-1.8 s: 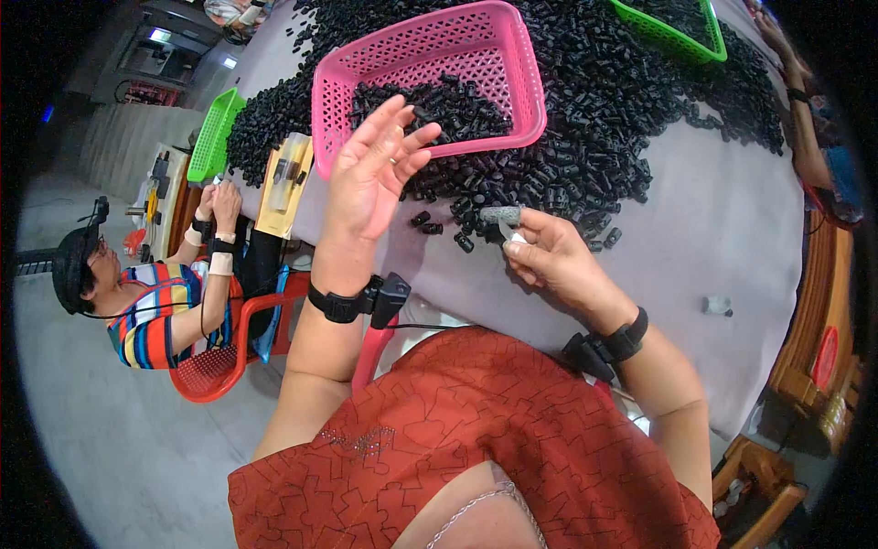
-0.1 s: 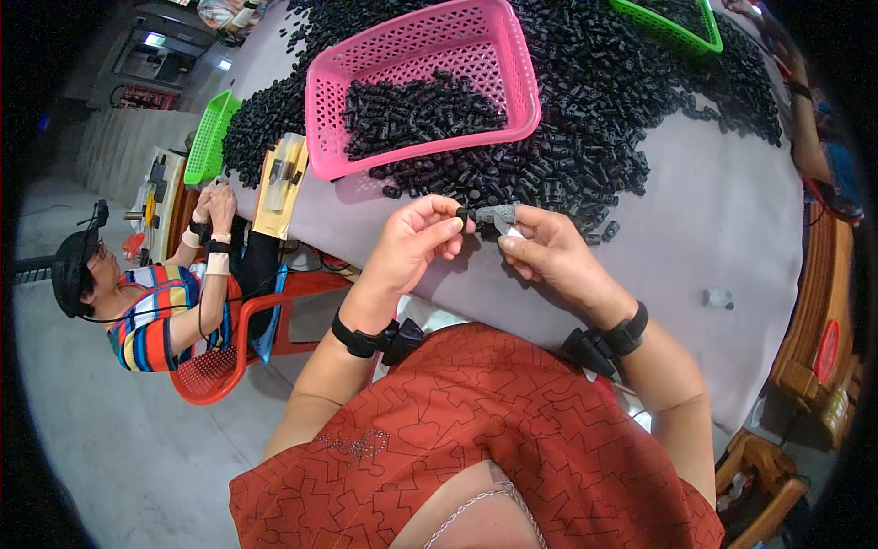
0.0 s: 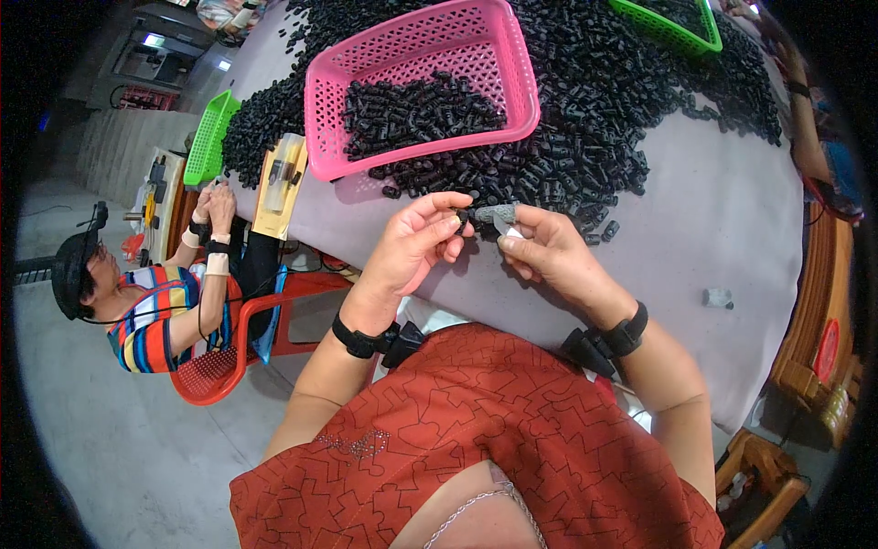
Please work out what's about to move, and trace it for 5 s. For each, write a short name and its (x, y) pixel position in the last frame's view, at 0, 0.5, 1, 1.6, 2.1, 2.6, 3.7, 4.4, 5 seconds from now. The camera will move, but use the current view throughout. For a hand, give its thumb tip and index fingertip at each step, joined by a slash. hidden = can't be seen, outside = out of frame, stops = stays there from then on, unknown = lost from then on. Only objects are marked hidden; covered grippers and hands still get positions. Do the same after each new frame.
small black plastic part: (462, 218) (469, 216) (479, 225) (484, 230) (483, 233) (482, 229) (468, 223) (480, 231) (482, 233)
left hand: (452, 221)/(465, 208) (454, 214)/(473, 195) (464, 220)/(483, 200) (468, 226)/(490, 205) (468, 225)/(487, 205) (467, 224)/(489, 202) (455, 220)/(474, 204) (469, 221)/(490, 200) (471, 226)/(491, 203)
right hand: (500, 241)/(494, 238) (497, 249)/(483, 216) (495, 252)/(478, 207) (498, 248)/(484, 231) (494, 251)/(478, 227) (497, 247)/(480, 229) (503, 233)/(491, 223) (494, 256)/(475, 220) (496, 253)/(479, 233)

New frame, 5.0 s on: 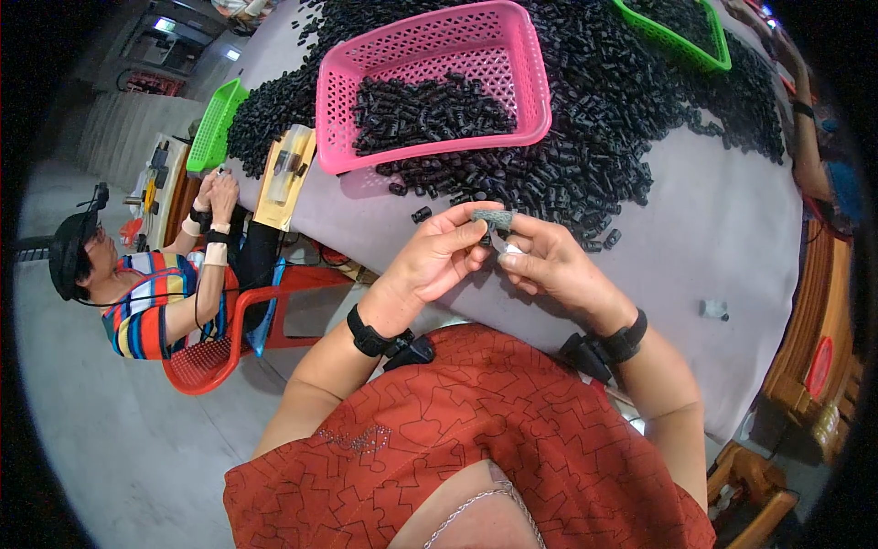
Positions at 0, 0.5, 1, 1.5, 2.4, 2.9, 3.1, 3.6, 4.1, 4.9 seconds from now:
small trimming knife with white-wrapped handle: (509, 248) (507, 256) (508, 257) (511, 257) (526, 232) (535, 227) (527, 226) (469, 176) (493, 222) (510, 229)
small black plastic part: hidden hidden hidden hidden hidden (408, 184) (405, 184) (451, 188) (477, 207) (488, 224)
left hand: (477, 227)/(497, 205) (478, 228)/(498, 206) (479, 226)/(501, 208) (485, 228)/(504, 211) (393, 179)/(398, 167) (410, 193)/(405, 181) (407, 194)/(403, 185) (436, 178)/(457, 185) (459, 192)/(480, 202) (476, 211)/(490, 218)
right hand: (501, 254)/(484, 234) (499, 266)/(483, 236) (504, 265)/(479, 231) (503, 262)/(483, 226) (517, 247)/(501, 218) (525, 239)/(511, 221) (520, 235)/(503, 211) (459, 195)/(442, 156) (485, 239)/(468, 188) (501, 244)/(488, 212)

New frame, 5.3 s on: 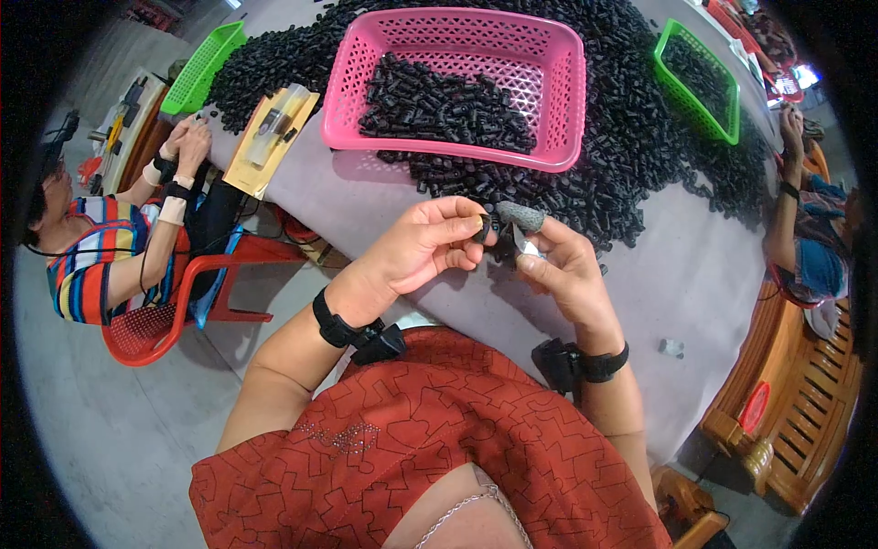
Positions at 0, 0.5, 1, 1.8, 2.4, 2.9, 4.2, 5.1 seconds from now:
small black plastic part: (481, 228) (480, 232) (478, 222) (489, 242) (489, 245) (490, 248) (475, 194) hidden
left hand: (471, 218)/(487, 218) (470, 226)/(487, 214) (463, 218)/(484, 205) (477, 231)/(498, 212) (478, 236)/(500, 214) (480, 238)/(502, 217) (459, 186)/(479, 162) (419, 215)/(420, 203)
right hand: (518, 258)/(508, 219) (520, 255)/(508, 221) (518, 258)/(507, 220) (503, 269)/(492, 229) (502, 270)/(490, 229) (503, 271)/(490, 229) (512, 262)/(502, 210) (509, 256)/(496, 238)

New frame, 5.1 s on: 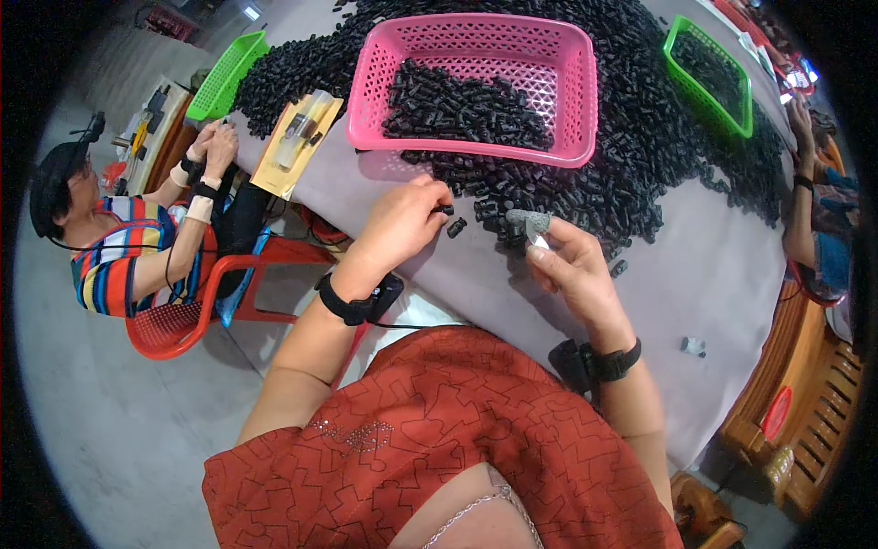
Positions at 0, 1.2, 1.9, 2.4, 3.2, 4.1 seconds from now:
small trimming knife with white-wrapped handle: (538, 242) (522, 258) (523, 258) (523, 258) (538, 238) (522, 260)
small black plastic part: (444, 210) (501, 237) (502, 241) (502, 242) (498, 222) (502, 241)
left hand: (443, 213)/(444, 201) (491, 224)/(506, 211) (492, 227)/(507, 214) (493, 228)/(509, 214) (483, 214)/(502, 207) (493, 222)/(514, 211)
right hand: (530, 249)/(518, 233) (515, 270)/(505, 224) (518, 269)/(505, 231) (519, 267)/(505, 234) (529, 248)/(518, 227) (518, 269)/(502, 233)

